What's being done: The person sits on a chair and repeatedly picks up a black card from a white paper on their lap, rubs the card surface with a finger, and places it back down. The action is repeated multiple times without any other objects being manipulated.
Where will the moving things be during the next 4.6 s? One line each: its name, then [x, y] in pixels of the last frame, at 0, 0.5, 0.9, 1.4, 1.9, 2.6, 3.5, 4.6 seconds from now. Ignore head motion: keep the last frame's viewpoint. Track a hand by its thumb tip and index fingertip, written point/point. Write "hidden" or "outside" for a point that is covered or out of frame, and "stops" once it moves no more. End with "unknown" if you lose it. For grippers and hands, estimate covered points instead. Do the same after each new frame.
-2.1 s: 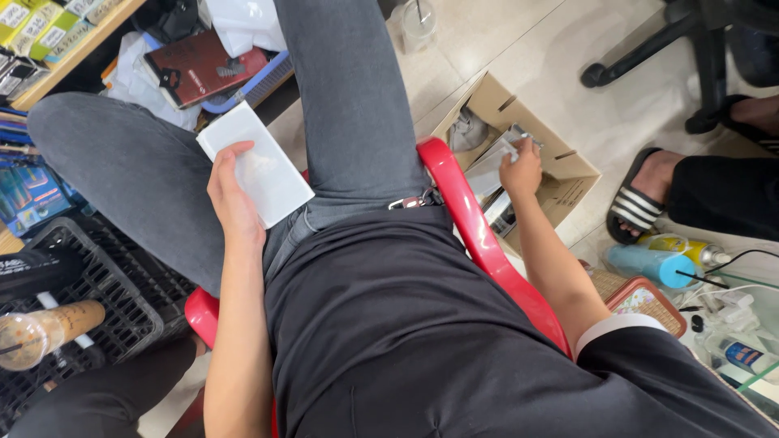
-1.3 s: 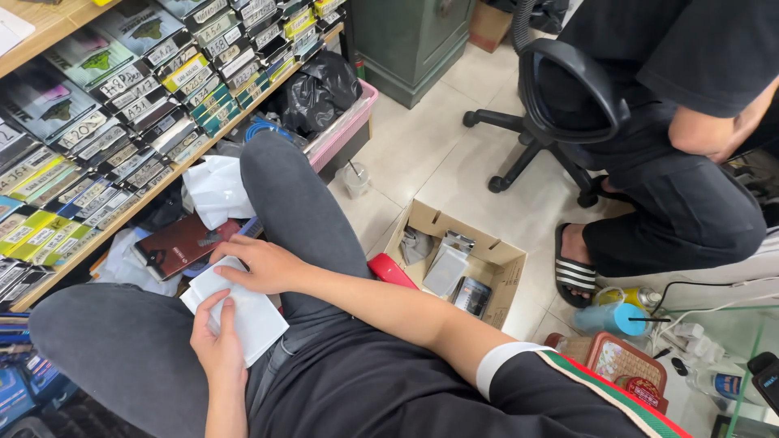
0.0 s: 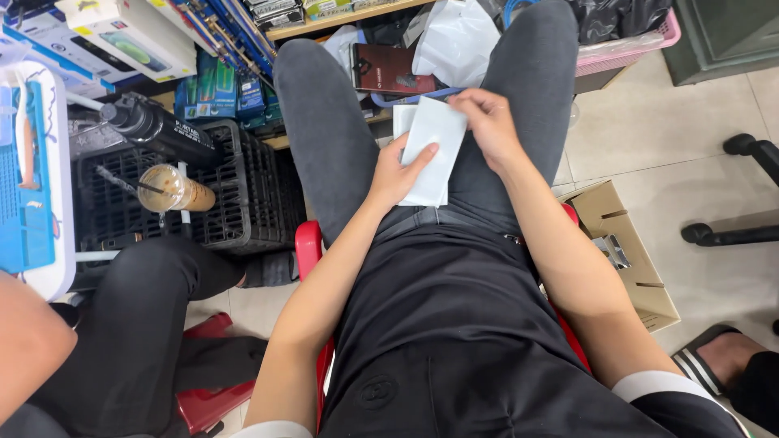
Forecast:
stack of white paper sleeves: [404, 127] [402, 125] [393, 127] [403, 131] [390, 126] stops
white paper sleeve: [433, 151] [433, 147] [425, 140] [429, 159] [420, 156] [417, 154] [420, 156] [420, 160]
black screen protector card with gold logo: hidden [463, 79] [498, 61] [456, 94] [440, 87] [436, 87] [442, 94] [442, 93]
left hand: [441, 145]/[434, 139] [429, 145]/[430, 133] [416, 136]/[420, 130] [424, 142]/[431, 138] [412, 136]/[420, 134] [409, 134]/[416, 127] [414, 137]/[422, 134] [414, 139]/[422, 140]
right hand: [452, 100]/[448, 102] [474, 75]/[497, 103] [533, 56]/[506, 51] [486, 73]/[473, 67] [430, 121]/[415, 93] [446, 100]/[453, 59] [435, 114]/[429, 79] [417, 153]/[398, 127]

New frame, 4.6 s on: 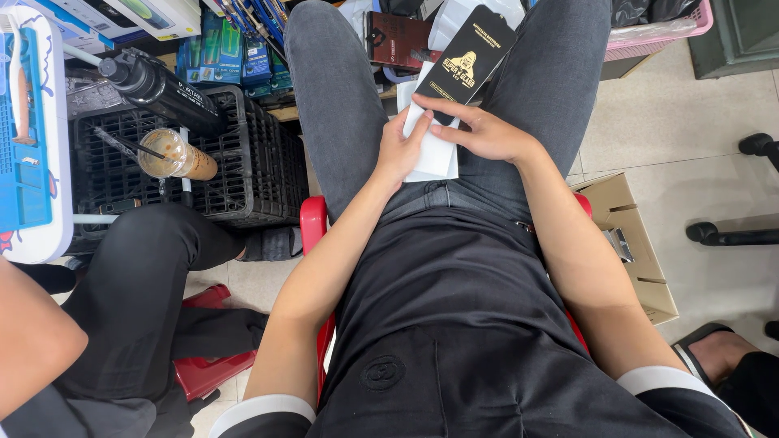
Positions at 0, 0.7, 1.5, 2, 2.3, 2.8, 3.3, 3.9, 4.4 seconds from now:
stack of white paper sleeves: [405, 97] [403, 96] [400, 95] [395, 94] [399, 94] [388, 95] [389, 95] [400, 96] [414, 98]
white paper sleeve: [433, 136] [433, 133] [430, 130] [426, 128] [430, 131] [422, 125] [423, 125] [433, 133] [437, 141]
black screen protector card with gold logo: [464, 64] [462, 65] [457, 62] [449, 58] [456, 62] [439, 53] [440, 54] [457, 62] [472, 72]
left hand: [430, 113]/[437, 115] [427, 110]/[435, 106] [424, 108]/[430, 102] [420, 106]/[428, 103] [424, 108]/[431, 102] [417, 98]/[424, 108] [413, 102]/[421, 98] [425, 109]/[429, 105] [444, 114]/[437, 104]
right hand: [434, 128]/[414, 99] [463, 78]/[466, 36] [468, 72]/[477, 28] [449, 100]/[427, 83] [481, 62]/[509, 17] [441, 109]/[422, 96] [462, 83]/[441, 75] [444, 107]/[432, 71] [490, 59]/[511, 11]

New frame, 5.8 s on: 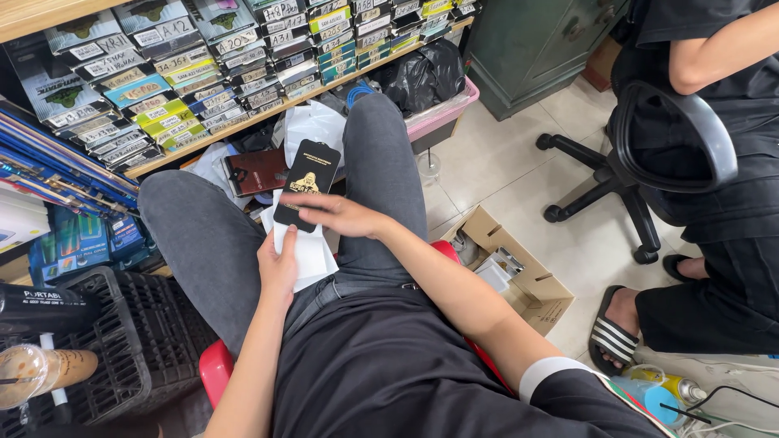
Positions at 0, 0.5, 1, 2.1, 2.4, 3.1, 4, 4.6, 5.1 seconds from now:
black screen protector card with gold logo: [308, 184] [301, 185] [300, 187] [291, 183] [283, 177] [288, 186] [293, 189] [299, 189] [302, 192]
left hand: [298, 227]/[300, 222] [291, 226]/[296, 223] [292, 226]/[293, 222] [285, 225]/[284, 223] [280, 221]/[285, 218] [280, 226]/[280, 224] [280, 229]/[288, 221] [285, 229]/[293, 222] [288, 231]/[293, 224]
right hand: [299, 212]/[281, 200] [296, 233]/[275, 222] [304, 194]/[291, 167] [300, 191]/[290, 164] [289, 218]/[269, 211] [295, 202]/[281, 188] [312, 181]/[313, 149] [299, 204]/[287, 177] [292, 231]/[276, 227]

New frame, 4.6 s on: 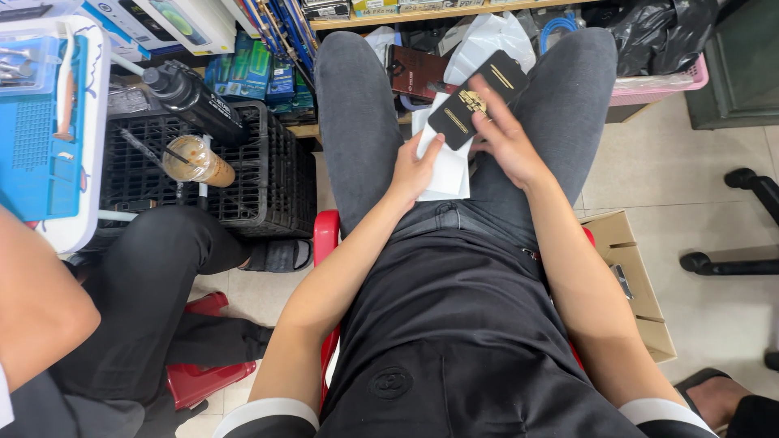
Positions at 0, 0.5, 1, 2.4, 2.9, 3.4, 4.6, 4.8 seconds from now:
black screen protector card with gold logo: [477, 100] [480, 103] [480, 106] [490, 95] [530, 75] [514, 74] [476, 99] [477, 99]
right hand: [475, 115]/[474, 82] [452, 140]/[437, 129] [497, 99]/[522, 59] [503, 99]/[499, 88] [544, 85]/[547, 64] [524, 89]/[526, 69] [494, 103]/[506, 68] [494, 101]/[503, 73]

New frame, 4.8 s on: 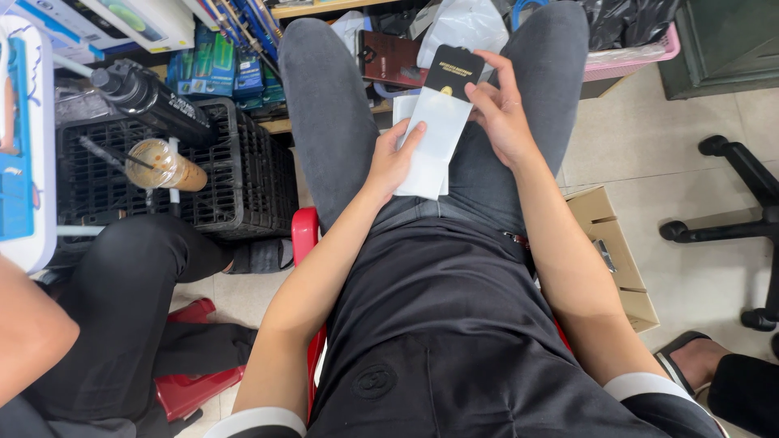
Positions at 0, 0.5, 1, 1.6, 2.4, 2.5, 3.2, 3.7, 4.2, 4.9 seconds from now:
stack of white paper sleeves: [403, 109] [406, 108] [423, 109] [444, 150] [443, 149] [441, 150] [427, 139] [432, 134] [437, 139] [444, 144]
white paper sleeve: [433, 142] [442, 143] [460, 138] [661, 168] [568, 264] [570, 263] [601, 265] stops
left hand: [423, 125]/[432, 123] [434, 121]/[426, 118] [442, 126]/[447, 124] [443, 136]/[453, 133] [441, 132]/[454, 128] [437, 133]/[449, 129] [429, 119]/[429, 108] [424, 118]/[410, 91] [445, 132]/[442, 124] [453, 139]/[443, 136]
right hand: [467, 86]/[474, 56] [457, 113]/[456, 92] [468, 101]/[465, 88] [682, 163]/[684, 159] [571, 281]/[580, 280] [583, 275]/[595, 275] [456, 91]/[460, 81] [464, 93]/[467, 73] [462, 87]/[458, 102] [499, 67]/[493, 81]

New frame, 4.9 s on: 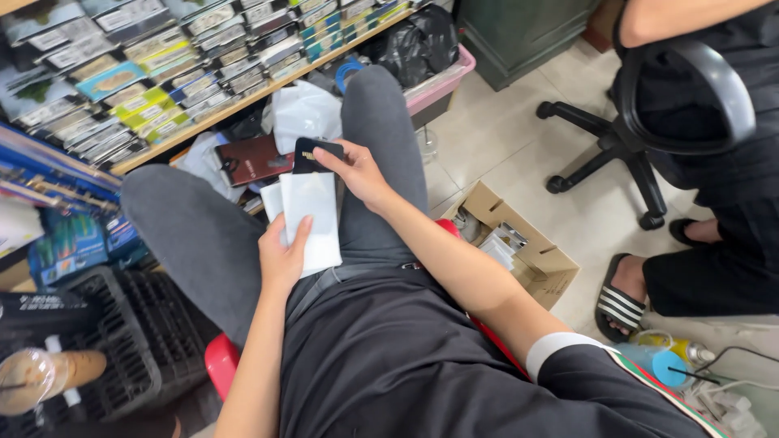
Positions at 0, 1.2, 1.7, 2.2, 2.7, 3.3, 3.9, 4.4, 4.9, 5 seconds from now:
black screen protector card with gold logo: [316, 159] [314, 162] [304, 166] [286, 164] [296, 165] [303, 167] stops
left hand: [313, 217]/[306, 216] [298, 211]/[305, 212] [297, 208]/[304, 210] [279, 204]/[288, 203] [288, 203]/[298, 212] [294, 205]/[303, 220] stops
right hand: [311, 149]/[315, 160] [308, 146]/[308, 155] [322, 144]/[343, 102] [297, 203]/[275, 198] [295, 201]/[275, 200] [296, 190]/[279, 190] [299, 178]/[281, 168] [299, 193]/[280, 186] [300, 187]/[281, 185] [300, 183]/[282, 177]

